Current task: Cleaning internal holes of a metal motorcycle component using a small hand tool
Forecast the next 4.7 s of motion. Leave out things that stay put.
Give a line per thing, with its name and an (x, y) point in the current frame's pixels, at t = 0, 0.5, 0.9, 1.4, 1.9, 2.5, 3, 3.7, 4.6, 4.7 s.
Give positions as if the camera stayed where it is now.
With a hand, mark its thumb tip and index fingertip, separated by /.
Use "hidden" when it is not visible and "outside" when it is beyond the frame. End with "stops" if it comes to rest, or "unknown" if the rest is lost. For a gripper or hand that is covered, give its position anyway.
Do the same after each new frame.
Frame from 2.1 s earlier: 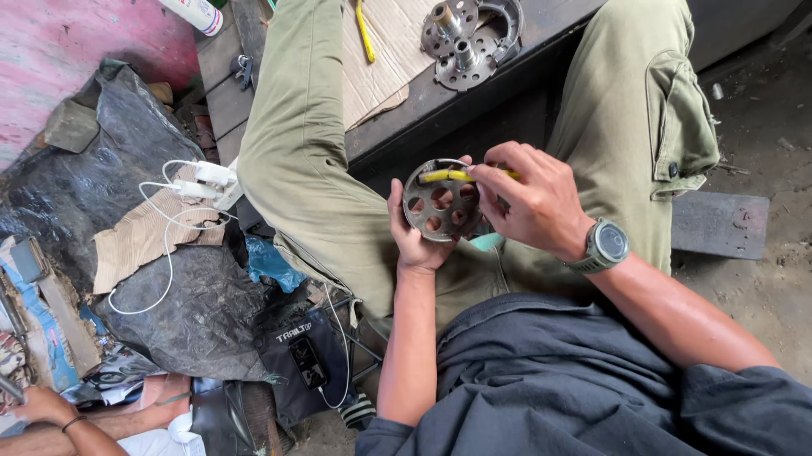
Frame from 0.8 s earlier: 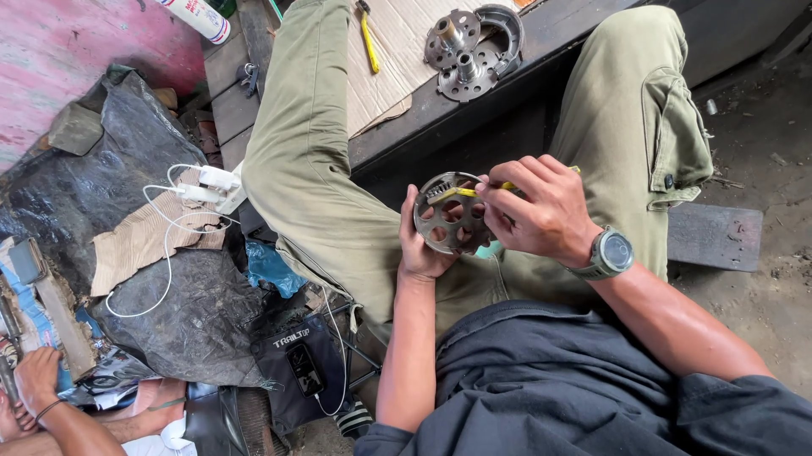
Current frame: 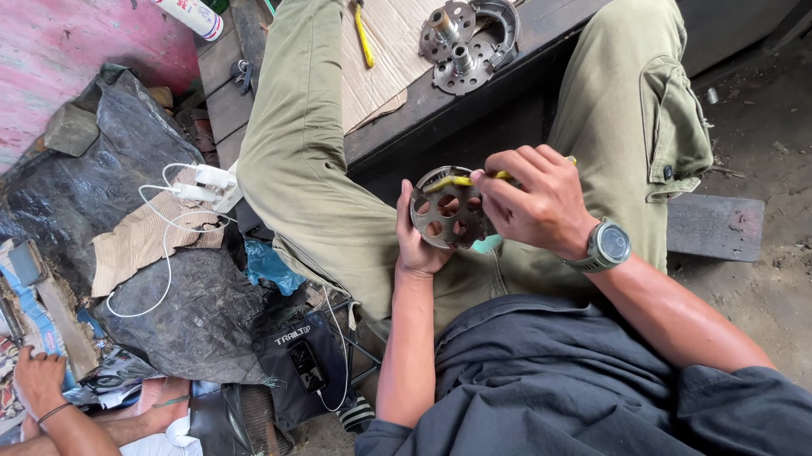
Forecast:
round perforated metal clutch basket: (448, 208) (447, 207) (428, 197) (430, 198) (417, 194) (428, 185) (430, 186) (423, 182) stops
small yellow wire brush: (495, 176) (482, 191) (475, 184) (469, 201) (472, 193) (473, 190) (475, 197) (468, 192) (471, 185) (473, 188)
left hand: (404, 177)/(461, 186) (397, 178)/(465, 171) (371, 185)/(439, 153) (382, 188)/(442, 161) (367, 204)/(422, 151) (392, 200)/(411, 152) (388, 194)/(416, 152) (384, 185)/(413, 163) (391, 181)/(404, 160) (387, 188)/(407, 175)
right hand: (482, 177)/(485, 189) (471, 194)/(472, 203) (481, 184)/(472, 183) (466, 203)/(467, 209) (482, 194)/(476, 195) (478, 194)/(474, 190) (476, 198)/(472, 198) (485, 197)/(473, 191) (481, 185)/(475, 182) (479, 190)/(472, 189)

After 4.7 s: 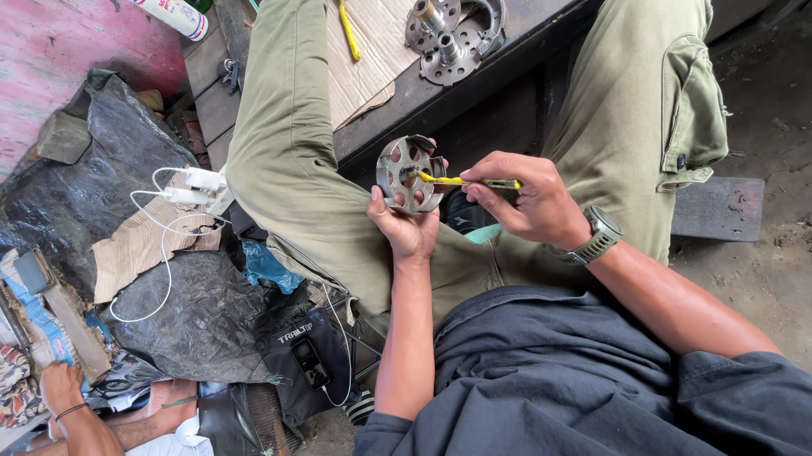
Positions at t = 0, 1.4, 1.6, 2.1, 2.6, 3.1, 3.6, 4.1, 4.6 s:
round perforated metal clutch basket: (411, 175) (415, 181) (407, 181) (402, 182) (403, 183) (410, 188) (408, 190) (404, 193) (395, 194)
small yellow wire brush: (463, 181) (466, 187) (462, 187) (478, 190) (471, 189) (471, 199) (468, 209) (468, 216) (476, 204)
left hand: (378, 184)/(399, 170) (371, 187)/(407, 150) (362, 187)/(397, 149) (357, 188)/(386, 151) (357, 194)/(389, 154) (380, 207)/(385, 150) (381, 213)/(381, 155) (380, 219)/(377, 158) (371, 222)/(361, 159)
right hand: (469, 183)/(462, 182) (470, 188)/(466, 189) (470, 191)/(466, 192) (478, 197)/(473, 191) (479, 185)/(473, 181) (480, 200)/(473, 194) (468, 215)/(458, 208) (465, 221)/(454, 214) (480, 208)/(466, 202)

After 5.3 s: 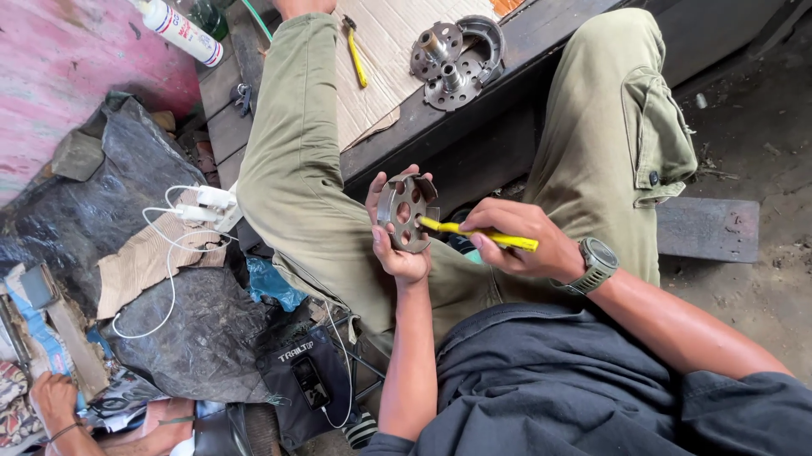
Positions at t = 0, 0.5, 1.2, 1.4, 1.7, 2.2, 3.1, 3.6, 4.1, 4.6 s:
small yellow wire brush: (476, 233) (478, 234) (488, 217) (485, 220) (488, 215) (489, 213) (504, 215) (483, 206) (490, 210) (492, 222)
left hand: (373, 229)/(378, 176) (399, 241)/(390, 179) (402, 239)/(392, 178) (400, 243)/(390, 181) (399, 242)/(390, 181) (400, 243)/(392, 180) (369, 228)/(378, 176) (357, 216)/(392, 172) (365, 210)/(407, 170) (367, 209)/(414, 170)
right hand: (471, 234)/(463, 231) (475, 232)/(468, 234) (485, 218)/(474, 215) (484, 226)/(472, 221) (489, 218)/(479, 218) (489, 214)/(480, 216) (500, 215)/(491, 212) (487, 208)/(485, 199) (492, 209)/(493, 205) (497, 223)/(499, 215)

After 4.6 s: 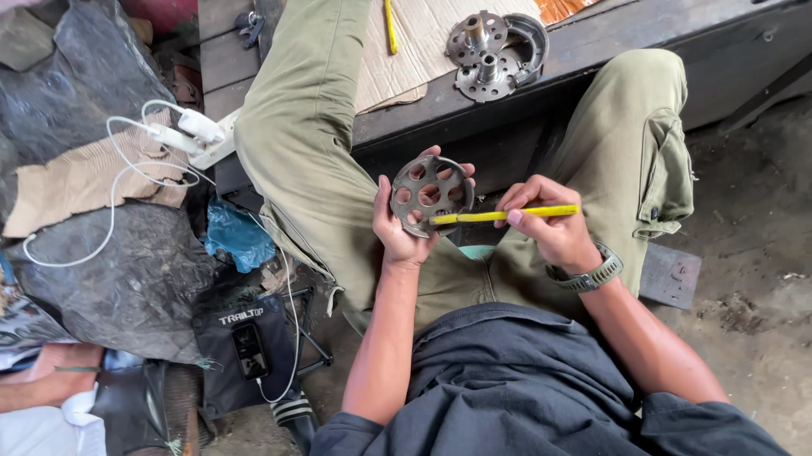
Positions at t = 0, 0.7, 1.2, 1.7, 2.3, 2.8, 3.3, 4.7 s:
round perforated metal clutch basket: (430, 195) (435, 197) (441, 197) (447, 199) (449, 203) (457, 204) (459, 206) (461, 213)
small yellow wire brush: (502, 215) (510, 199) (508, 202) (509, 212) (511, 205) (505, 207) (513, 200) (519, 194)
left hand: (379, 180)/(435, 148) (392, 190)/(439, 150) (388, 182)/(446, 147) (395, 179)/(456, 148) (408, 184)/(461, 148) (422, 168)/(472, 156) (421, 183)/(477, 155) (428, 167)/(454, 187)
right hand: (508, 217)/(510, 210) (523, 198)/(521, 193) (520, 200)/(525, 195) (515, 209)/(523, 207) (522, 201)/(527, 196) (513, 209)/(518, 201) (523, 194)/(530, 190) (529, 184)/(532, 186)

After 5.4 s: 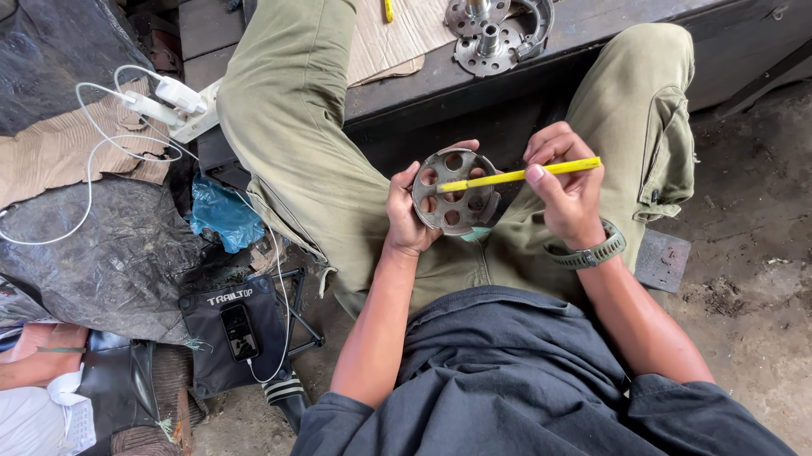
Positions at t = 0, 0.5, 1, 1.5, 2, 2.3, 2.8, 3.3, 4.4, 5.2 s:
round perforated metal clutch basket: (454, 191) (456, 190) (450, 189) (452, 187) (450, 185) (447, 183) (448, 183) (452, 183) (441, 178) (447, 182)
small yellow wire brush: (518, 175) (500, 190) (518, 172) (503, 187) (517, 171) (516, 168) (494, 192) (499, 178) (483, 192) (480, 194)
left hand: (424, 143)/(453, 160) (420, 147)/(455, 158) (416, 130)/(435, 157) (416, 137)/(454, 147) (414, 137)/(440, 152) (406, 134)/(430, 160) (411, 131)/(435, 159) (412, 139)/(444, 149) (399, 153)/(454, 119) (405, 157)/(457, 127)
right hand: (530, 166)/(534, 164) (505, 187)/(511, 187) (530, 166)/(533, 176) (509, 182)/(512, 192) (530, 167)/(520, 166) (530, 165)/(519, 165) (500, 188)/(494, 187) (507, 181)/(502, 171) (489, 198)/(484, 184) (486, 201)/(481, 189)

